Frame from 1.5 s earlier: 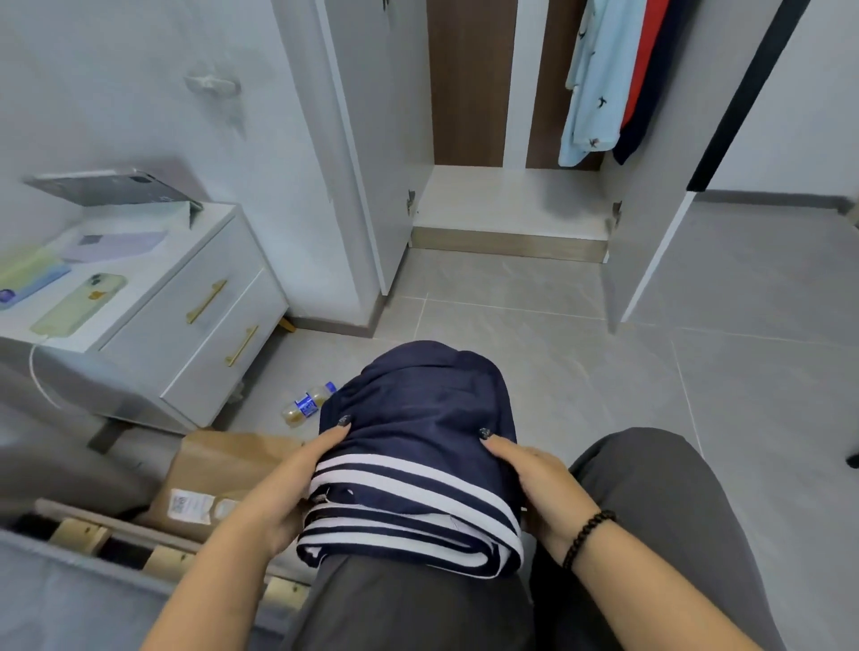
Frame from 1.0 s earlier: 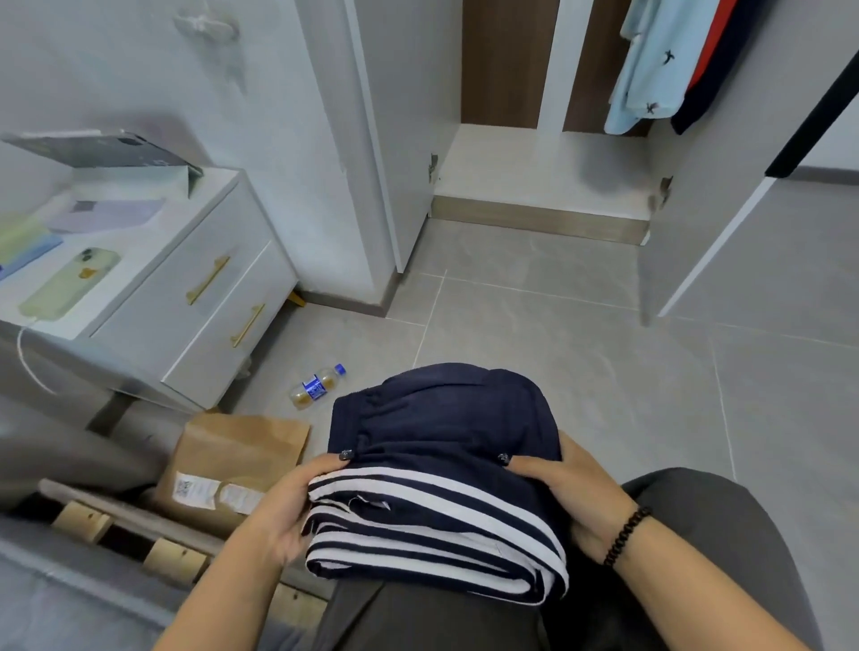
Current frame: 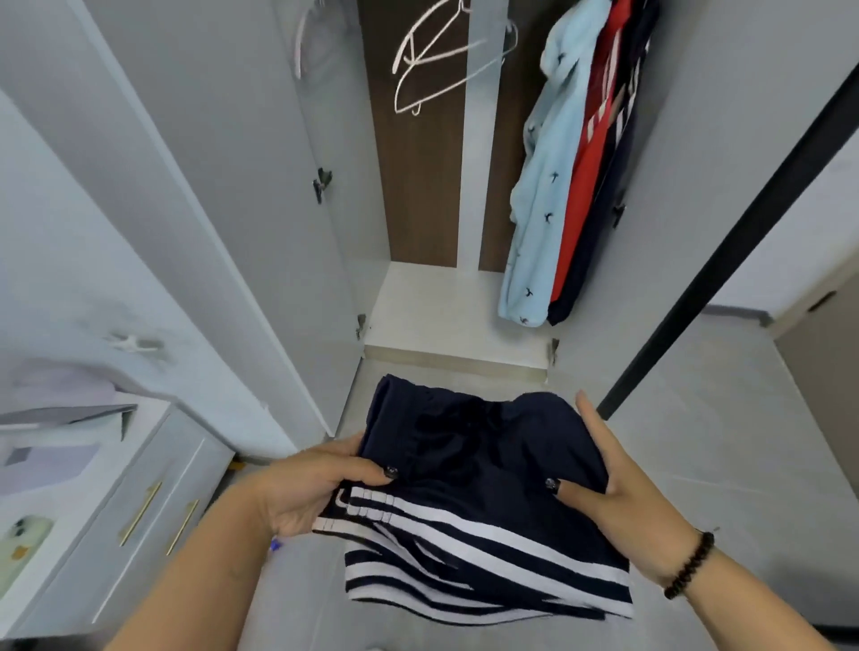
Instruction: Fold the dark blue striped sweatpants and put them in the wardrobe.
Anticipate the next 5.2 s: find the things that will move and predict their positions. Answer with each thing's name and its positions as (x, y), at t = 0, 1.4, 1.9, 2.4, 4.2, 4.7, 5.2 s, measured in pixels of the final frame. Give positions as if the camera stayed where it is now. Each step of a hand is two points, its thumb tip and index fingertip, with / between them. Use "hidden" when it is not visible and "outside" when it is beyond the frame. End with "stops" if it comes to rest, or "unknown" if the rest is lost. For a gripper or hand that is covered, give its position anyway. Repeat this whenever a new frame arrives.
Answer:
dark blue sweatpants with white stripes: (481, 499) outside outside outside outside outside outside
left hand: (395, 493)/(415, 447) outside outside outside outside outside outside
right hand: (550, 481)/(580, 388) outside outside outside outside outside outside

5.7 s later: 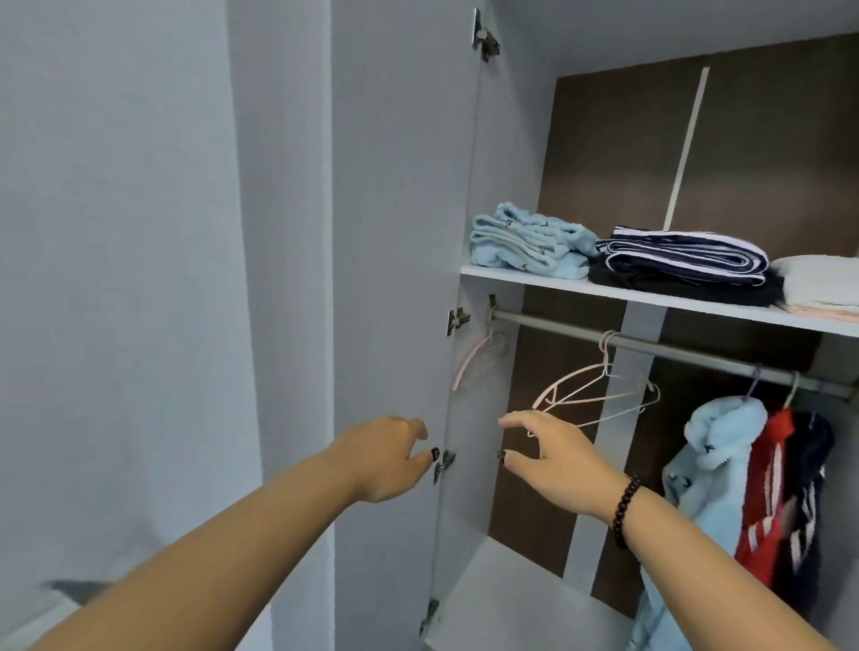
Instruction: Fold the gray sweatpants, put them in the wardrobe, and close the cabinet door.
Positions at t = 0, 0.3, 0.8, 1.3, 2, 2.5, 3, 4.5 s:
left hand: (436, 445)/(426, 426) (345, 600)/(334, 563) outside outside outside unknown
right hand: (497, 448)/(492, 415) (428, 591)/(421, 540) outside outside outside unknown

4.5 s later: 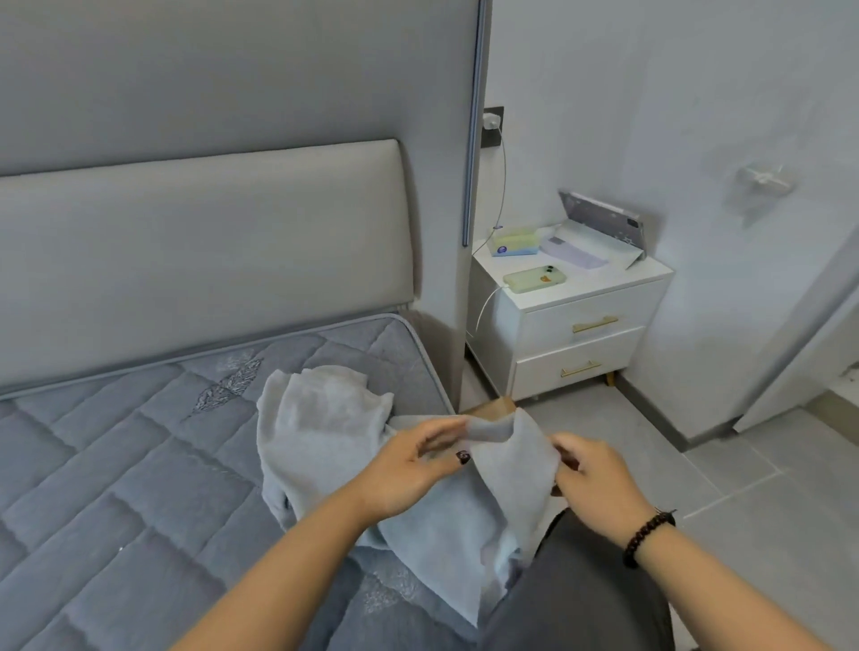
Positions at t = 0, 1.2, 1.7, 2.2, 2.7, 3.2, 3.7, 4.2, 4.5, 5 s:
gray sweatpants: (409, 503) (466, 473) (804, 519) outside outside outside outside outside outside outside
left hand: (463, 457)/(474, 423) (530, 378)/(539, 367) outside outside outside outside outside (778, 491)/(822, 528) (805, 561)/(811, 556) (785, 501)/(829, 531)
right hand: (537, 456)/(526, 456) (524, 425)/(514, 398) outside outside unknown

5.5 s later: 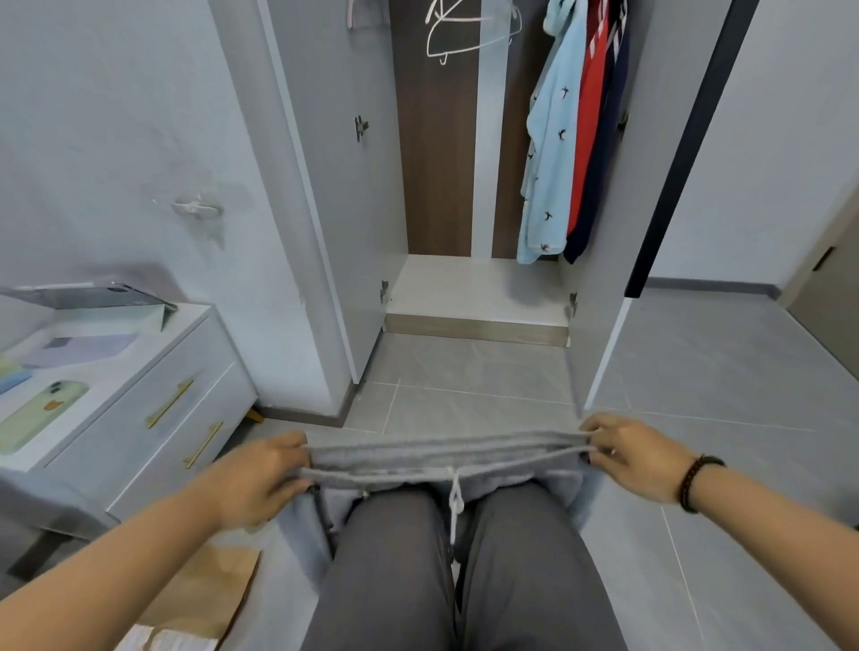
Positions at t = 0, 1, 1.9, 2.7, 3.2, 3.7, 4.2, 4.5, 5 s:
gray sweatpants: (450, 464) (401, 289) (188, 364) (183, 431) (197, 510) (448, 598) (488, 622) outside (435, 632)
left hand: (313, 482)/(302, 482) (344, 123)/(358, 149) (167, 251)/(127, 215) outside (218, 455)/(192, 446) outside/(652, 511) (470, 607)/(465, 544) outside/(287, 615) outside
right hand: (587, 453)/(592, 462) (394, 127)/(408, 121) (261, 340)/(245, 294) (152, 272)/(186, 231) (354, 283)/(319, 269) (611, 501)/(610, 509) (597, 529)/(620, 508) (405, 608)/(392, 548) outside

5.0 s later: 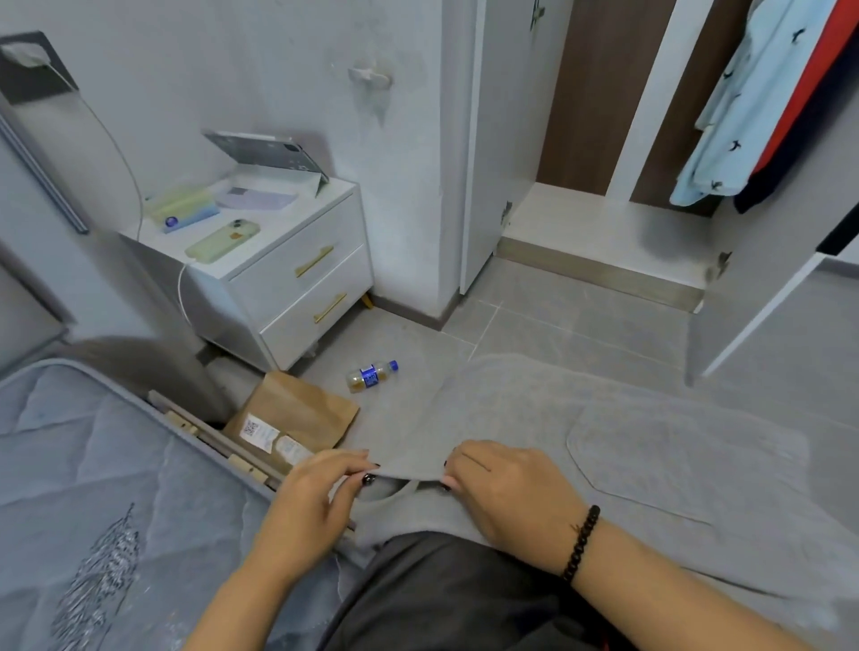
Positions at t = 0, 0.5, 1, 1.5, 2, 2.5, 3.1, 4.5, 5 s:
gray sweatpants: (564, 463) (616, 473) (570, 468) (551, 466) (596, 457) (596, 435) (591, 409) (533, 375) (595, 268)
left hand: (363, 470)/(377, 466) (389, 430)/(410, 400) (662, 471)/(652, 417) (646, 459)/(630, 401) (572, 411)/(553, 359) (453, 414)/(457, 439) (454, 410)/(469, 419) (483, 339)/(486, 339) (565, 240)/(557, 242)
right hand: (445, 474)/(461, 488) (507, 445)/(486, 395) (705, 451)/(728, 416) (724, 459)/(707, 476) (809, 424)/(791, 399) (793, 382)/(797, 346) (760, 283)/(779, 220) (591, 352)/(581, 348) (628, 258)/(633, 256)

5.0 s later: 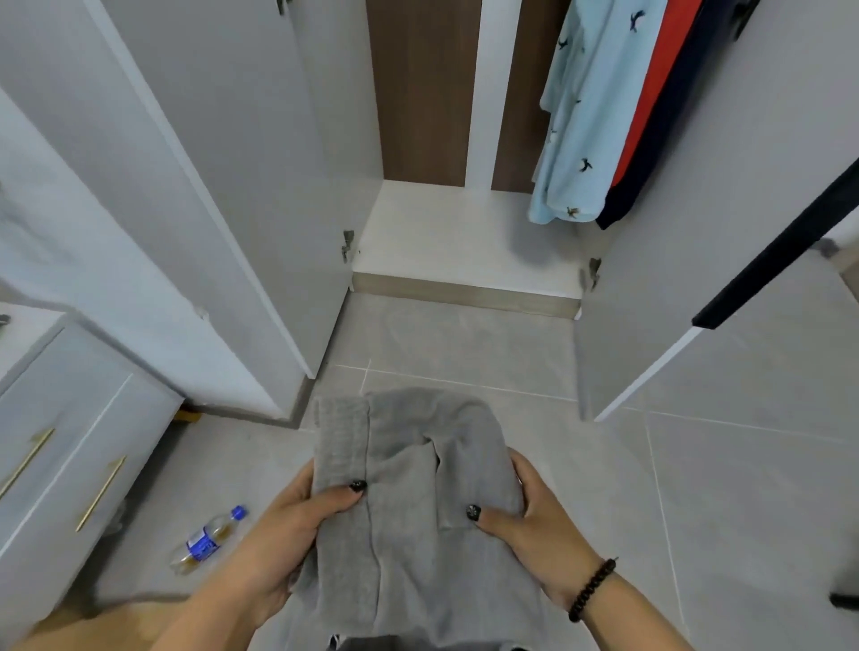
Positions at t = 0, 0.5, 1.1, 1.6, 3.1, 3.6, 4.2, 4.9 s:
gray sweatpants: (419, 523) (645, 41) hidden hidden outside outside hidden hidden
left hand: (359, 494)/(361, 457) (494, 62)/(489, 74) unknown
right hand: (464, 508)/(478, 449) (757, 158)/(747, 64) unknown

